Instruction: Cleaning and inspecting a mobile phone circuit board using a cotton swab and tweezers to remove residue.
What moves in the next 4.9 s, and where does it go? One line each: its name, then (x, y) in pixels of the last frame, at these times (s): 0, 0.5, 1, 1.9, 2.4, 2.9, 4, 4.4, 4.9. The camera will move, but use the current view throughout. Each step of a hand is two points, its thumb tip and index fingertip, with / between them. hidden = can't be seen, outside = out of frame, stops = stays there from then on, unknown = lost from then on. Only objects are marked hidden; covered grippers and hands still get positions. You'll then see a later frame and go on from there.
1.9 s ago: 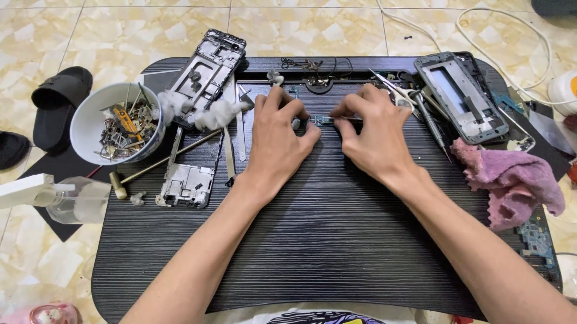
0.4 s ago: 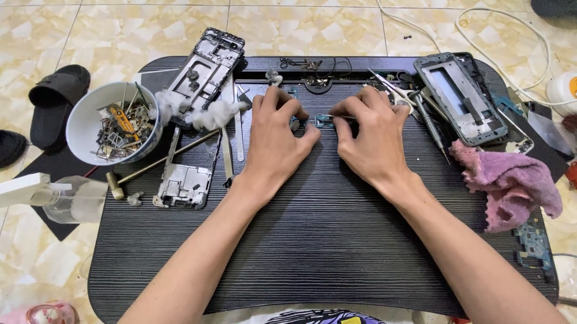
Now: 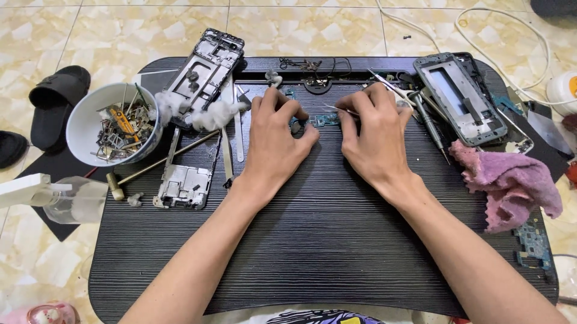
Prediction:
thin metal tweezers: (344, 111) (334, 115) hidden hidden hidden hidden (328, 115) stops
right hand: (342, 115)/(340, 109) (335, 115)/(335, 116) (332, 117)/(334, 120) (333, 118)/(333, 122) (332, 117)/(332, 120) (333, 118)/(334, 121) (343, 118)/(334, 117) (338, 120)/(331, 122) (340, 119)/(330, 120)

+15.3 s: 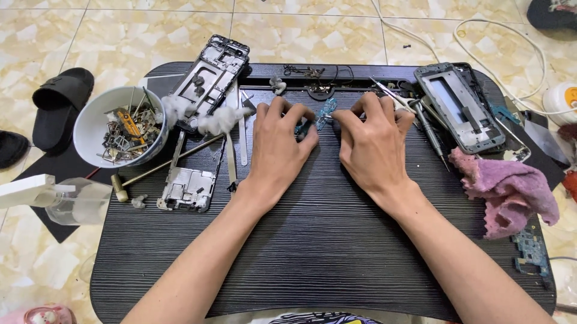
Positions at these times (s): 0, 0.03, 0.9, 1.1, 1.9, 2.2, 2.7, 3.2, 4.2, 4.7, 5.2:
left hand: (312, 129)/(311, 122) (312, 129)/(311, 124) (322, 126)/(312, 123) stops

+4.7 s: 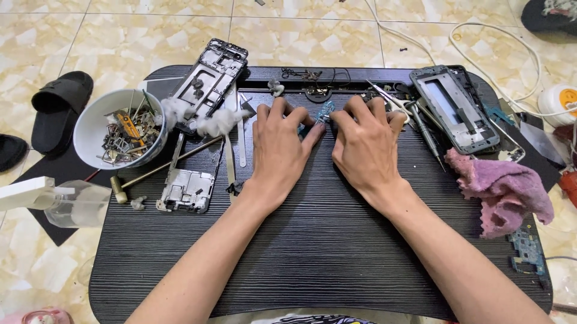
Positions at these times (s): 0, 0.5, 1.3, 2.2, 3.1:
small blue phone circuit board: (321, 117) (320, 117) (321, 118) (322, 128) (323, 129)
left hand: (321, 127)/(310, 128) (321, 128)/(310, 127) (320, 128)/(309, 127) (311, 134)/(313, 124) (313, 134)/(312, 129)

